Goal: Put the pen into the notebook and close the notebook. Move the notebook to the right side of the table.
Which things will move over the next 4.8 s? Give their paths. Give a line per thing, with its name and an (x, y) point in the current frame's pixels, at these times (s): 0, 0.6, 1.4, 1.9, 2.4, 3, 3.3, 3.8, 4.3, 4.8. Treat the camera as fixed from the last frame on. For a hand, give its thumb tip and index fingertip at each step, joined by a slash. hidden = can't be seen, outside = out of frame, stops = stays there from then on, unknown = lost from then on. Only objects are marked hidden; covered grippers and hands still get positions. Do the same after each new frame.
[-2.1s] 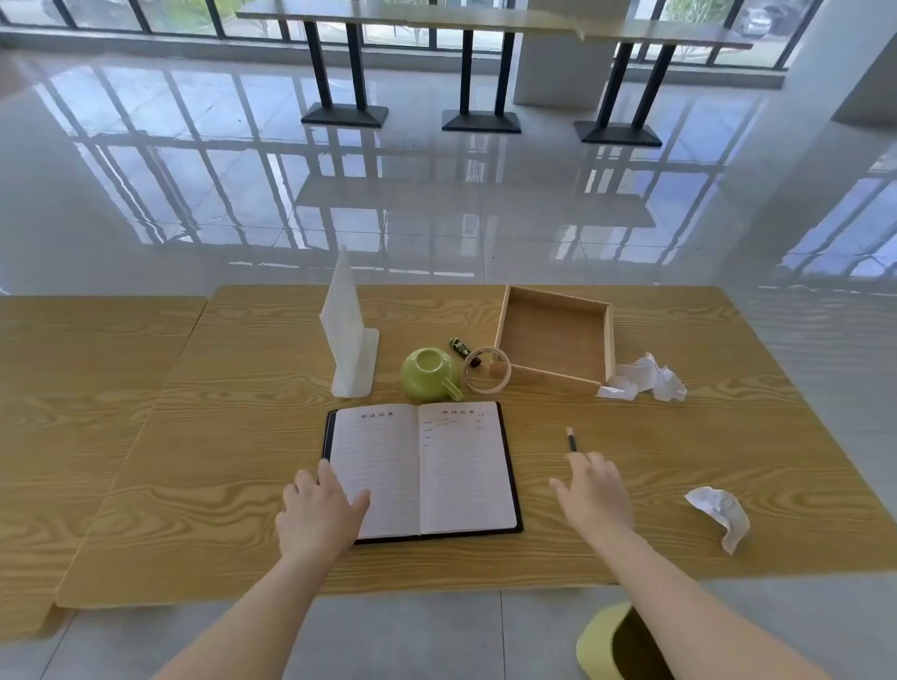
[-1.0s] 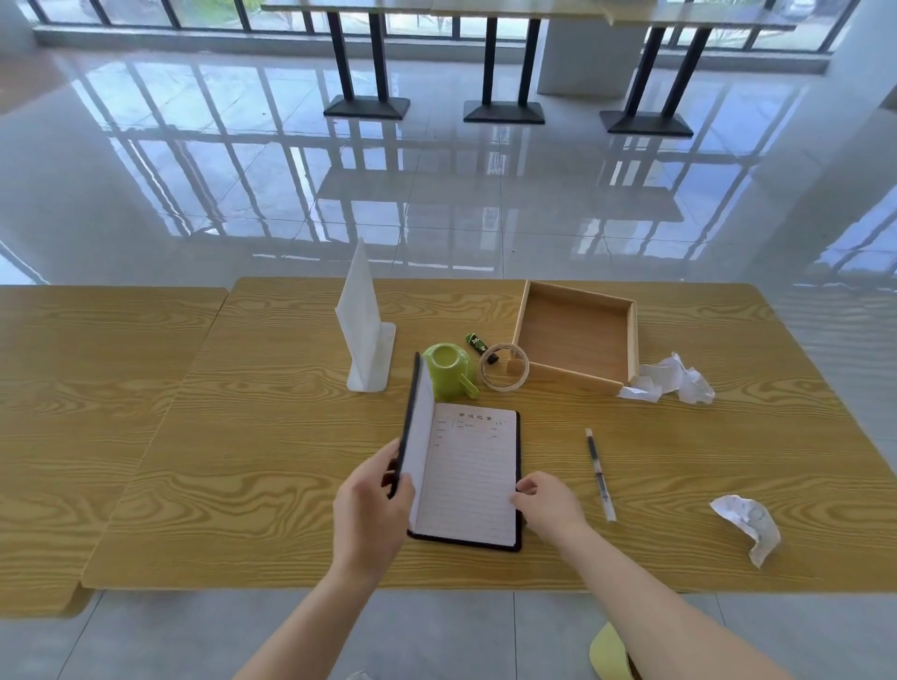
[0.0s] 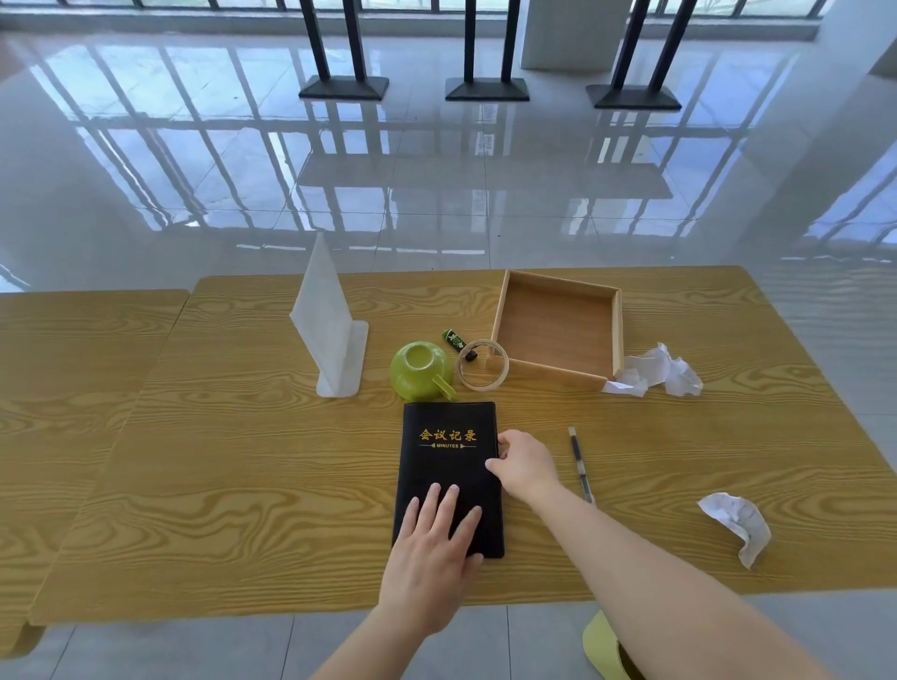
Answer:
black notebook with gold lettering: (448, 477) (449, 478) (452, 482) (404, 491) (402, 491) (445, 480) (453, 483) (448, 481) (480, 445) (607, 409)
black and clear pen: (582, 467) (590, 474) (532, 482) (427, 472) (402, 482) hidden hidden hidden hidden hidden
left hand: (478, 547)/(475, 501) (516, 491)/(466, 444) (420, 464)/(437, 450) (336, 482)/(360, 438) (338, 485)/(346, 430) (478, 480)/(476, 468) (440, 504)/(407, 470) (435, 498)/(395, 452) (461, 462)/(433, 403) (586, 423)/(557, 363)
right hand: (487, 457)/(497, 436) (579, 468)/(592, 468) (523, 474)/(524, 465) (433, 478)/(433, 468) (420, 481)/(415, 469) (459, 446)/(456, 439) (474, 476)/(496, 465) (473, 480)/(490, 469) (511, 453)/(533, 445) (634, 422)/(646, 422)

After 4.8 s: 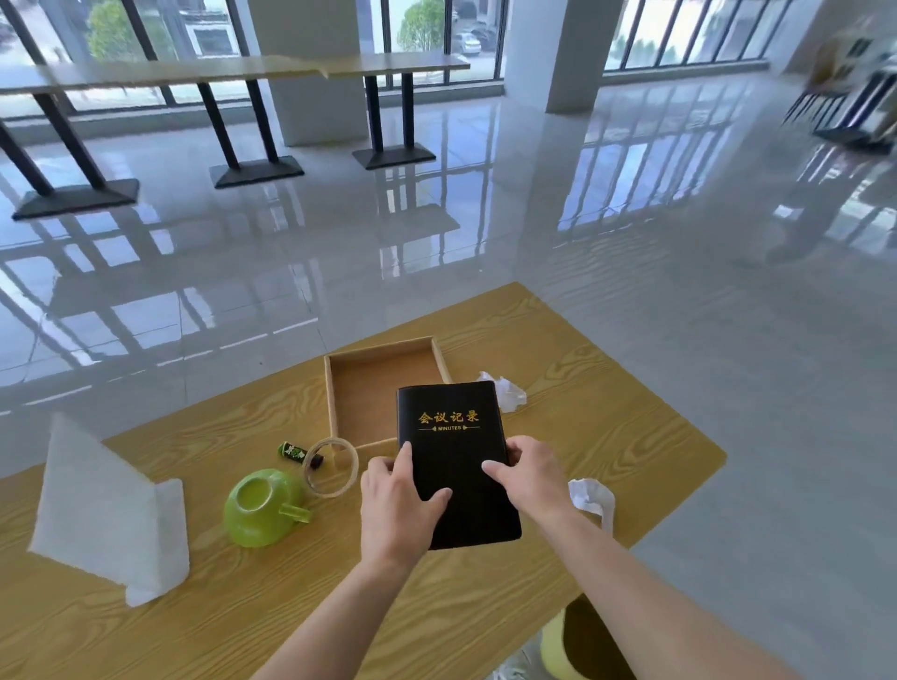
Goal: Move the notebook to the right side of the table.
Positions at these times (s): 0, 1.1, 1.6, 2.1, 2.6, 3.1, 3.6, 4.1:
black notebook with gold lettering: (457, 463) (572, 403) (552, 390) (535, 359) (529, 349) (535, 343) (532, 332) (532, 332)
left hand: (445, 484)/(400, 437) (604, 415)/(576, 377) (600, 409)/(578, 374) (578, 370)/(558, 345) (571, 357)/(552, 332) (558, 351)/(542, 325) (504, 356)/(481, 322) (388, 420)/(351, 381)
right hand: (484, 461)/(494, 455) (609, 386)/(618, 362) (602, 388)/(588, 372) (580, 352)/(569, 338) (572, 346)/(561, 332) (573, 336)/(563, 321) (516, 344)/(509, 318) (407, 385)/(397, 357)

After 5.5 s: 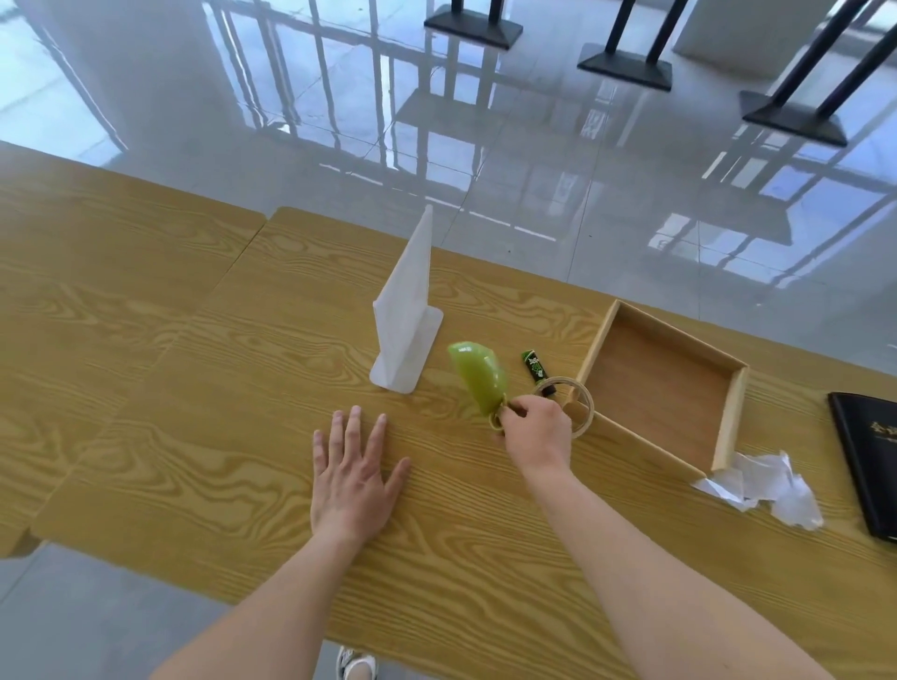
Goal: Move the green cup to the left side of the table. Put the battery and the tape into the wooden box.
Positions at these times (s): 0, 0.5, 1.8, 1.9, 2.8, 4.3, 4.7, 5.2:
green cup: (478, 376) (476, 403) (427, 422) (394, 429) (115, 440) (126, 418) stops
left hand: (405, 456)/(375, 413) (392, 457)/(375, 415) (414, 472)/(415, 500) (380, 482)/(383, 510) (106, 496)/(109, 528) (161, 514)/(151, 492) (276, 445)/(267, 422) (380, 290)/(358, 272)
right hand: (505, 413)/(500, 428) (462, 460)/(450, 455) (457, 429)/(462, 434) (429, 435)/(432, 444) (242, 504)/(248, 441) (301, 480)/(306, 432) (443, 445)/(451, 409) (571, 408)/(590, 397)

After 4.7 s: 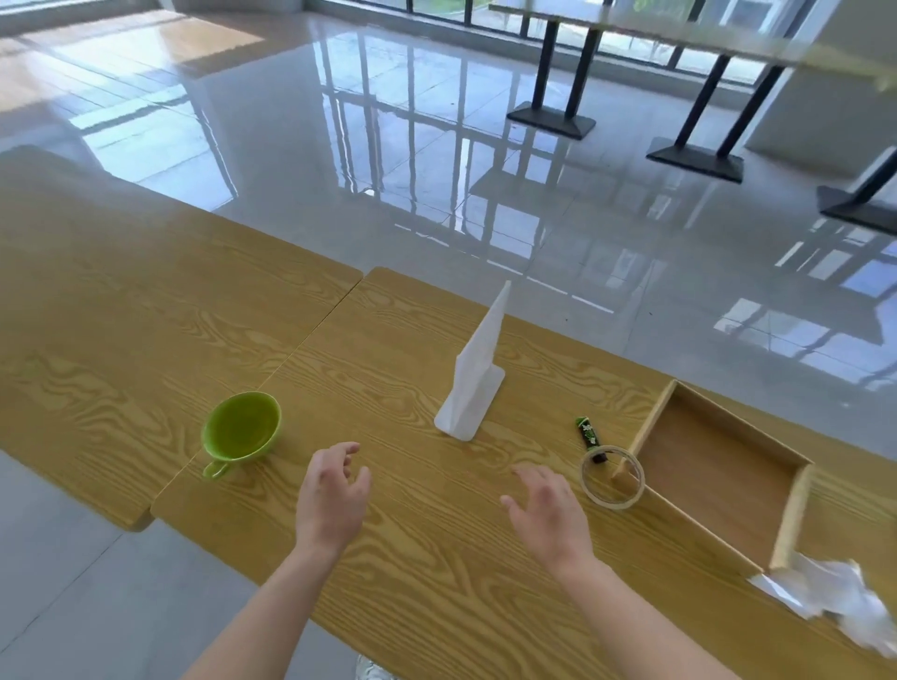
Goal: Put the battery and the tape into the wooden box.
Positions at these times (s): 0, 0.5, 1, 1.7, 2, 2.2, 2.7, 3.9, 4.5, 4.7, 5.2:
white sign stand: (475, 365) (475, 365) (486, 361) (511, 393) (516, 394) (498, 386) (453, 353) (385, 301) (383, 301) (388, 304) (370, 286)
shallow wooden box: (719, 474) (719, 474) (715, 482) (675, 510) (637, 497) (625, 490) (581, 461) (506, 389) (496, 392) stops
roll of tape: (612, 477) (617, 479) (397, 395) stops
left hand: (362, 468)/(356, 447) (471, 349)/(452, 331) (474, 343)/(480, 331) (506, 387)/(522, 366) (512, 390)/(538, 372) (481, 376)/(498, 360) (429, 336)/(450, 319) (355, 278)/(370, 273) (345, 284)/(358, 276) (344, 285)/(353, 275) (331, 270)/(335, 258)
right hand: (504, 494)/(513, 462) (629, 481)/(648, 473) (600, 469)/(641, 449) (598, 510)/(602, 519) (559, 502)/(562, 511) (544, 497)/(545, 505) (492, 463)/(493, 469) (419, 396)/(421, 401) (414, 240)/(433, 249) (397, 240)/(418, 236) (377, 229)/(388, 219)

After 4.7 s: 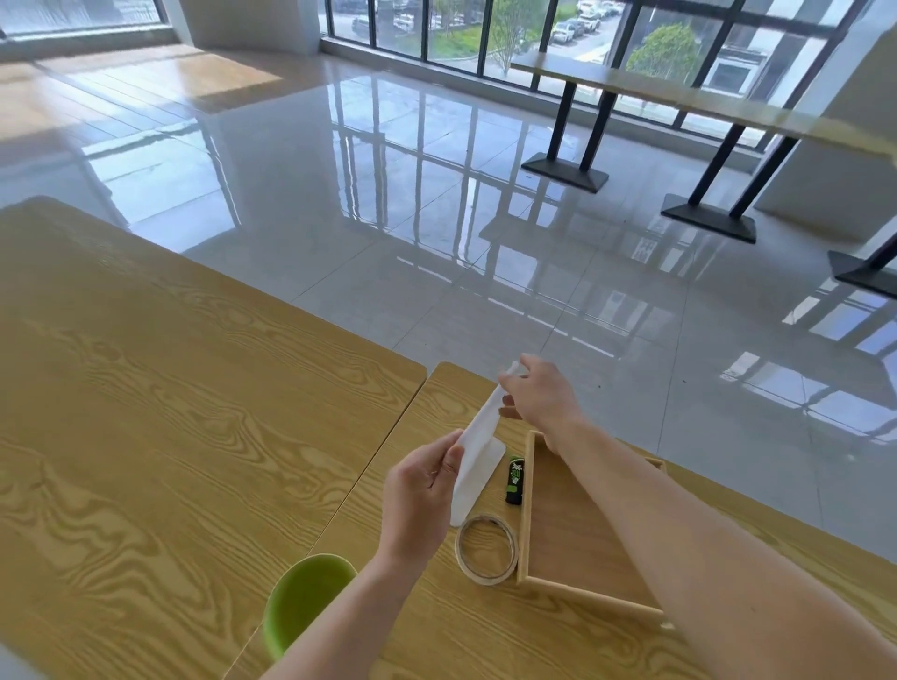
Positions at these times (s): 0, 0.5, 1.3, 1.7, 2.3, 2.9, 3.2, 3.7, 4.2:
white sign stand: (481, 439) (454, 412) (432, 383) (433, 382) (426, 385) stops
roll of tape: (486, 548) (486, 548) (486, 548) (486, 548) (486, 548) (487, 545) (476, 525) (517, 493) (568, 491)
green and black battery: (514, 481) (514, 481) (514, 481) (514, 481) (514, 481) (506, 490) (502, 462) (560, 474) (584, 449)
left hand: (458, 447)/(462, 427) (435, 420)/(437, 400) (408, 384)/(411, 369) (408, 381)/(413, 369) (448, 486)/(439, 452) (488, 584)/(484, 495) (485, 553)/(471, 483) (529, 524)/(497, 454) (573, 524)/(547, 453)
right hand: (501, 369)/(517, 357) (470, 349)/(477, 332) (448, 324)/(453, 310) (447, 322)/(453, 310) (497, 446)/(499, 428) (512, 480)/(511, 465) (500, 475)/(505, 458) (551, 503)/(546, 448) (572, 478)/(568, 474)

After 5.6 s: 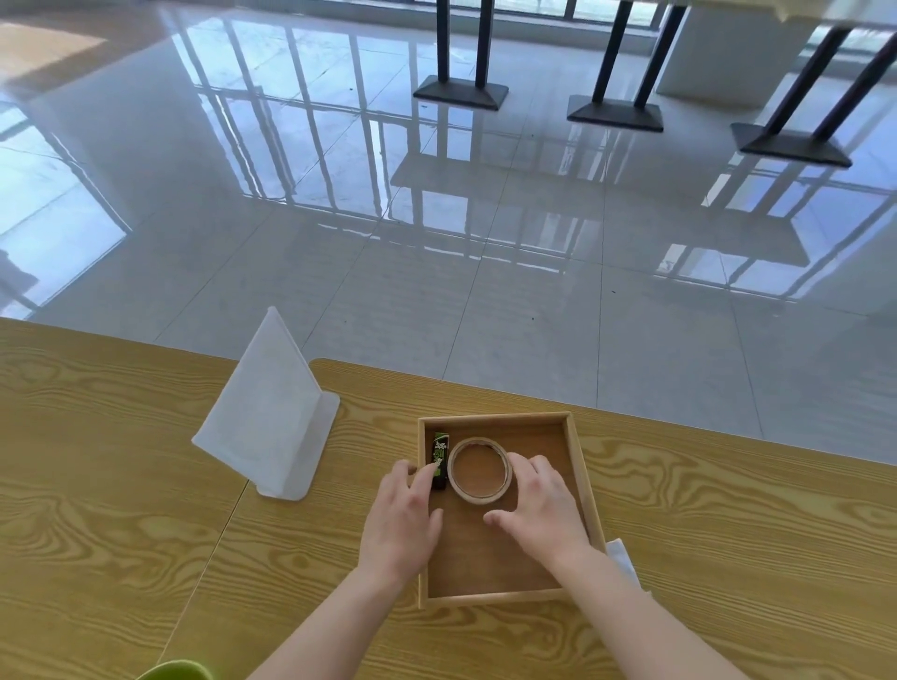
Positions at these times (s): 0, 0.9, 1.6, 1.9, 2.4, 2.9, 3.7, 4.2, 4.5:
shallow wooden box: (505, 508) (499, 501) (480, 496) (475, 497) (435, 483) (410, 478) (405, 479) stops
roll of tape: (479, 471) (389, 433) stops
small white paper scrap: (622, 562) (622, 562) (612, 611) (545, 595) stops
left hand: (442, 502)/(432, 457) (434, 509)/(404, 461) (397, 512)/(391, 473) (397, 511)/(386, 481) (337, 511)/(340, 477) (304, 517)/(322, 492) (293, 523)/(311, 487) (290, 523)/(305, 482) (288, 523)/(303, 482)
right hand: (484, 508)/(507, 451) (552, 480)/(559, 453) (614, 568)/(605, 545) (553, 517)/(563, 520) (516, 521)/(513, 531) (483, 519)/(476, 528) (476, 516)/(471, 528) (469, 515)/(464, 519) (466, 513)/(467, 507)

